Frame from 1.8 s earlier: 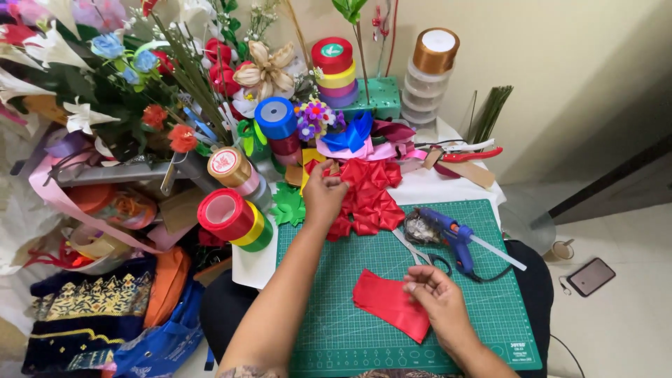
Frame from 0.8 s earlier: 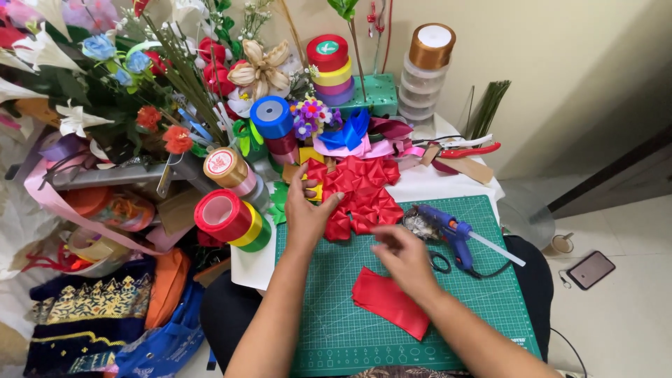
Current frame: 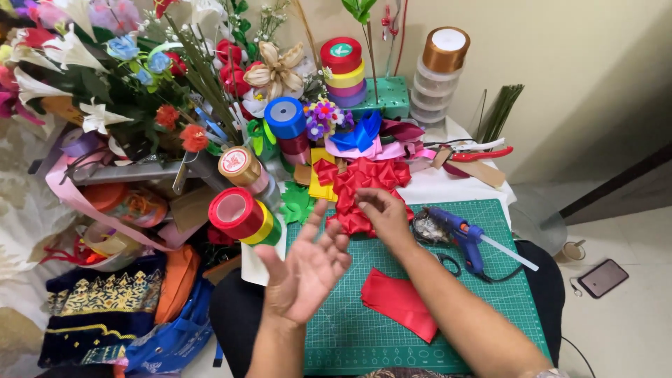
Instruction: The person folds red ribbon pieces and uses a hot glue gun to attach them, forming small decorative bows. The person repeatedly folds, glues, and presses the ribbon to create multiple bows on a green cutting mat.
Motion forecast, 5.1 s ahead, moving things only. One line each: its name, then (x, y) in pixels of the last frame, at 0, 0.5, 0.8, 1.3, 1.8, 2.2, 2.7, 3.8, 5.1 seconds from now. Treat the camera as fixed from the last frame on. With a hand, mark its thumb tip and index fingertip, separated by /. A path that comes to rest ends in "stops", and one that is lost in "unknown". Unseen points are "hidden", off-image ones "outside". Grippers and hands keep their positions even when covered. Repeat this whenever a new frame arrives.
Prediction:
red satin ribbon strip: (398, 302) (398, 302) (398, 302) (398, 302) (398, 302) (398, 302) (398, 302) (398, 302) (411, 267)
left hand: (257, 249)/(326, 203) (319, 266)/(376, 238) (338, 276)/(393, 248) (355, 272)/(374, 238) (357, 273)/(380, 240) (366, 276)/(373, 239) (369, 278)/(362, 236) (315, 253)/(321, 257) (380, 294)/(341, 240)
right hand: (360, 205)/(357, 191) (349, 269)/(343, 259) (351, 277)/(345, 273) (359, 272)/(364, 277) (377, 268)/(369, 272) (371, 278)/(364, 277) (370, 278)/(372, 284) (438, 288)/(434, 290) (435, 274)/(433, 273)

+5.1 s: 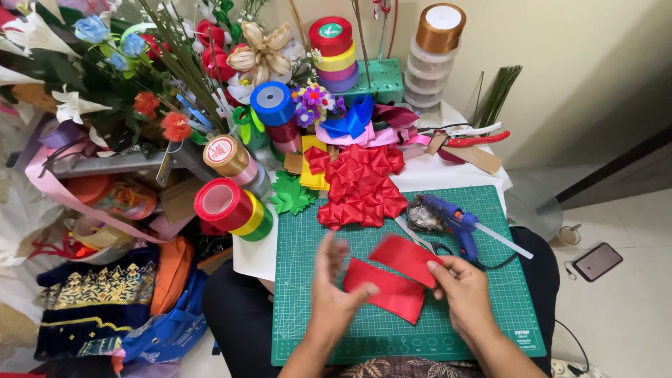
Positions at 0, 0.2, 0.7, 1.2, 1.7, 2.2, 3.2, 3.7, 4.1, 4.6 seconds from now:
red satin ribbon strip: (405, 258) (387, 271) (358, 290) (358, 295) (363, 298) (368, 299) (372, 299) (356, 286) (328, 253) (327, 254)
blue hot glue gun: (456, 217) (456, 217) (454, 218) (465, 231) (440, 284) (443, 284) (446, 283) (446, 283) (436, 300) (431, 298)
left hand: (372, 288)/(333, 232) (380, 273)/(376, 280) (357, 268)/(357, 256) (361, 274)/(362, 260) (369, 276)/(371, 268) (372, 277)/(375, 269) (373, 279)/(377, 274) (354, 264)/(354, 257) (321, 234)/(322, 235) (322, 235)/(321, 240)
right hand: (431, 264)/(428, 263) (420, 275)/(414, 274) (463, 251)/(481, 224) (459, 248)/(456, 239) (441, 297)/(441, 288) (442, 296)/(444, 287) (443, 296)/(448, 289) (443, 299)/(446, 279) (436, 313)/(438, 300) (432, 311)/(437, 308)

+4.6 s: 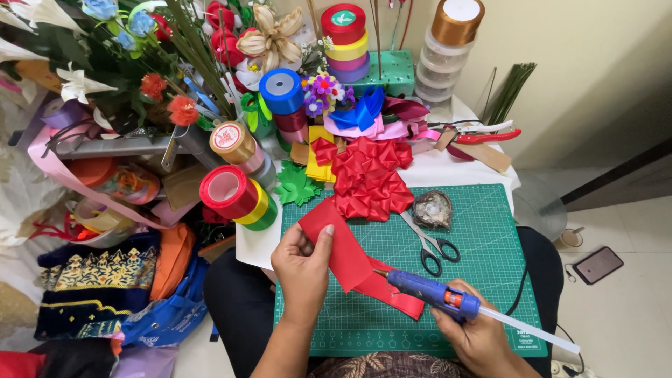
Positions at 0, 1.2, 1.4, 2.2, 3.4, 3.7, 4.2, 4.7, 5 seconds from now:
red satin ribbon strip: (338, 246) (364, 278) (365, 290) (365, 295) (363, 299) (376, 306) (372, 312) (384, 253) (379, 250)
blue hot glue gun: (437, 295) (458, 212) (465, 209) (463, 197) (460, 219) stops
left hand: (327, 227)/(326, 232) (367, 255)/(359, 225) (377, 272)/(376, 233) (379, 280)/(382, 240) (378, 286)/(383, 246) (392, 298)/(401, 255) (392, 304)/(410, 261) (381, 258)/(377, 266) (380, 260)/(374, 281)
right hand: (435, 308)/(440, 305) (449, 224)/(453, 224) (460, 251)/(483, 228) (468, 223)/(479, 221) (462, 247)/(485, 241) (433, 286)/(430, 267) (410, 310)/(403, 299) (417, 278)/(411, 271) (410, 272)/(406, 268)

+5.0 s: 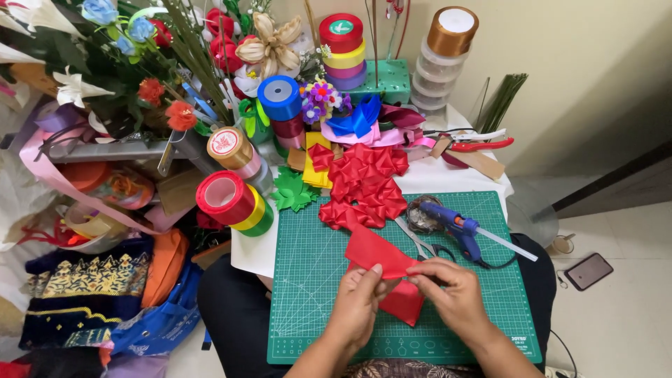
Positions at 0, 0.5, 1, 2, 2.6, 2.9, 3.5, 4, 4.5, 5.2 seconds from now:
red satin ribbon strip: (380, 255) (380, 257) (379, 259) (382, 256) (395, 279) (400, 277) (386, 288) stops
left hand: (382, 264)/(376, 285) (385, 269)/(395, 285) (386, 271)/(403, 275) (395, 274)/(383, 252) (397, 297)/(389, 262) (396, 285)/(402, 265) (384, 274)/(391, 253) (383, 273)/(388, 250) (382, 273)/(388, 249) (390, 279)/(381, 248)
right hand: (411, 277)/(408, 273) (407, 272)/(410, 276) (405, 270)/(407, 274) (399, 274)/(402, 276) (409, 259)/(408, 231) (413, 254)/(406, 247) (414, 286)/(403, 274) (415, 289)/(401, 277) (417, 289)/(399, 280) (412, 304)/(401, 281)

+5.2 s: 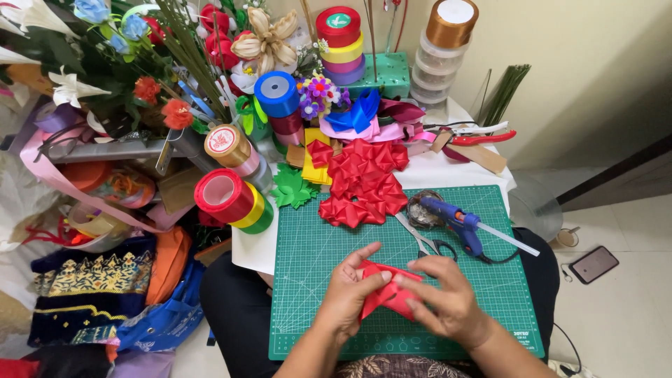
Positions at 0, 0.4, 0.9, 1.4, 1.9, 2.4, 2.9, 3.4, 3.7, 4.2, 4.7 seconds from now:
red satin ribbon strip: (382, 289) (385, 280) (393, 275) (393, 276) (377, 259) (366, 246) (360, 241) stops
blue hot glue gun: (457, 217) (457, 217) (457, 217) (457, 217) (457, 217) (457, 218) (437, 278) (428, 283) stops
left hand: (389, 276)/(380, 244) (383, 266)/(358, 233) (387, 275)/(364, 239) (386, 281)/(365, 242) (371, 268)/(351, 237) (361, 257)/(339, 231) (355, 251)/(328, 223) stops
right hand: (410, 301)/(399, 278) (396, 283)/(389, 281) (401, 273)/(394, 266) (406, 277)/(397, 271) (441, 261)/(431, 277) (449, 231)/(459, 215) (432, 293)/(435, 274) (423, 297)/(425, 286) stops

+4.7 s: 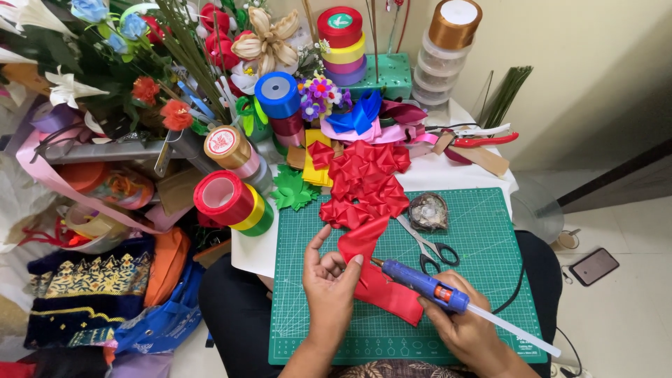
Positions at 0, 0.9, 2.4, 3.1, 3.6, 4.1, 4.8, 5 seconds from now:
red satin ribbon strip: (361, 243) (367, 246) (361, 245) (372, 251) stops
blue hot glue gun: (427, 286) (444, 279) (459, 223) stops
left hand: (357, 256)/(329, 228) (364, 261)/(336, 231) (358, 256)/(338, 232) (370, 263)/(348, 237) (374, 264)/(352, 239) (374, 266)/(350, 240) (377, 267)/(355, 239) (379, 267)/(358, 240)
right hand: (422, 298)/(425, 293) (434, 292)/(438, 277) (449, 244)/(470, 219) (393, 301)/(385, 290) (384, 289)/(380, 281) (385, 275)/(385, 274) (386, 272)/(392, 278) (386, 272)/(399, 278)

